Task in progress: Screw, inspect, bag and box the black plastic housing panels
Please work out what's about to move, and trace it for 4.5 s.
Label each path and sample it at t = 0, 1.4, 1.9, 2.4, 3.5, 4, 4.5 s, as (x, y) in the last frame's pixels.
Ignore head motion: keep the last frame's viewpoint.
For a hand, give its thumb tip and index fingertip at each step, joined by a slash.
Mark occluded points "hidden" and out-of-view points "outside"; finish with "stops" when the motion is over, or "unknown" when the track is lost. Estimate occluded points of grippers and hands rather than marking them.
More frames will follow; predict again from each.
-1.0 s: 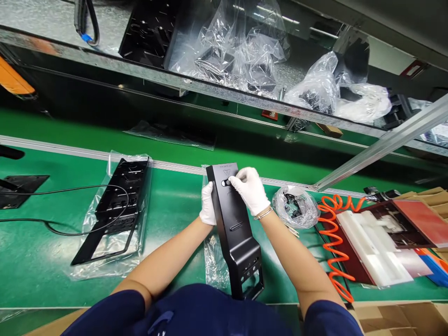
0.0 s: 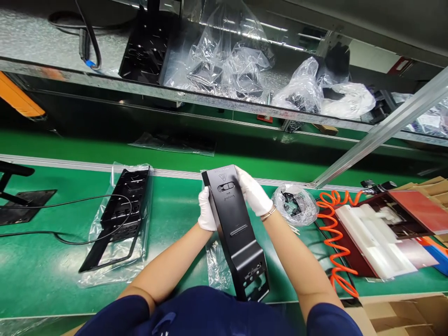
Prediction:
black plastic housing panel: (236, 231) (223, 204) (232, 207) (234, 213) (250, 229) (265, 233) (279, 237)
left hand: (209, 183)/(226, 182) (179, 159)/(203, 155) unknown

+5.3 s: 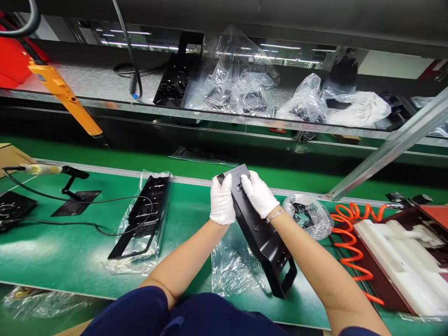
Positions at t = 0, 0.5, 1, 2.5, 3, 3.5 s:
black plastic housing panel: (258, 229) (275, 217) outside outside stops
left hand: (233, 172)/(230, 177) (254, 165)/(257, 167) (313, 254)/(300, 249) (293, 245)/(281, 240) (267, 208)/(260, 208) (214, 168)/(208, 162)
right hand: (239, 175)/(239, 175) (324, 280)/(318, 265) outside unknown

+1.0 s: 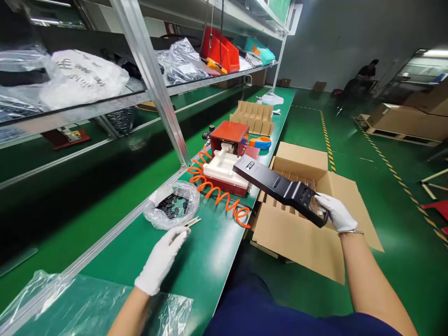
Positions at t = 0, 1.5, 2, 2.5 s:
black plastic housing panel: (280, 189) (247, 168) stops
left hand: (189, 232)/(188, 233) (171, 247)/(171, 248) (100, 267)/(112, 263) outside

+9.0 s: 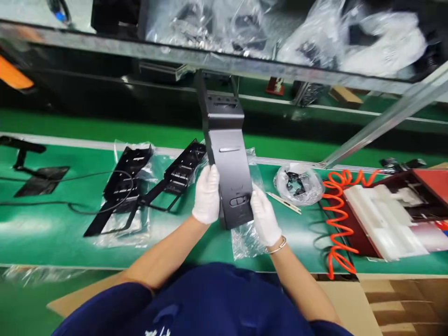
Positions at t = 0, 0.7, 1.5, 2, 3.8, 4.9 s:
black plastic housing panel: (227, 151) (246, 139) (257, 150) (267, 158) (236, 163) (264, 162)
left hand: (218, 162)/(227, 165) (246, 161)/(241, 154) (253, 187)/(236, 169) (249, 183)/(249, 172) (230, 159)/(242, 175) (253, 165)/(249, 169)
right hand: (251, 188)/(243, 177) (266, 176)/(260, 174) (257, 187)/(262, 189) (268, 188)/(269, 193) (271, 204)/(270, 199) (295, 212)/(287, 205)

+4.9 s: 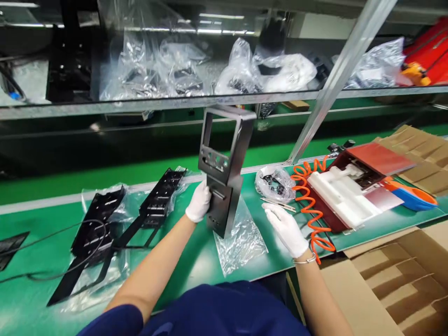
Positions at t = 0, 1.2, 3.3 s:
black plastic housing panel: (225, 175) (289, 219) (281, 236)
left hand: (214, 180)/(216, 184) (217, 187)/(227, 197) (239, 234)/(239, 218)
right hand: (265, 212)/(260, 208) (343, 225)/(354, 229) (374, 275)/(378, 248)

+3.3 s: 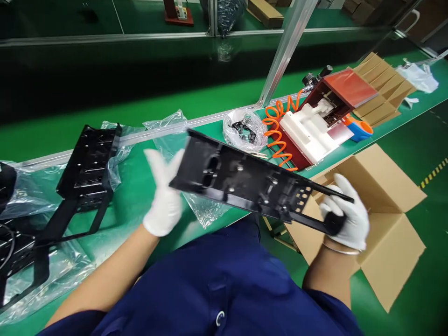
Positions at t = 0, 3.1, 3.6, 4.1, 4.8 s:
black plastic housing panel: (255, 185) (269, 212) (289, 211) (310, 236) (303, 232)
clear plastic bag: (183, 159) (183, 159) (183, 159) (191, 163) (192, 164)
left hand: (210, 192)/(209, 176) (191, 185)/(198, 172) (209, 184)/(218, 175) (221, 194)/(218, 192) (221, 200)/(217, 203)

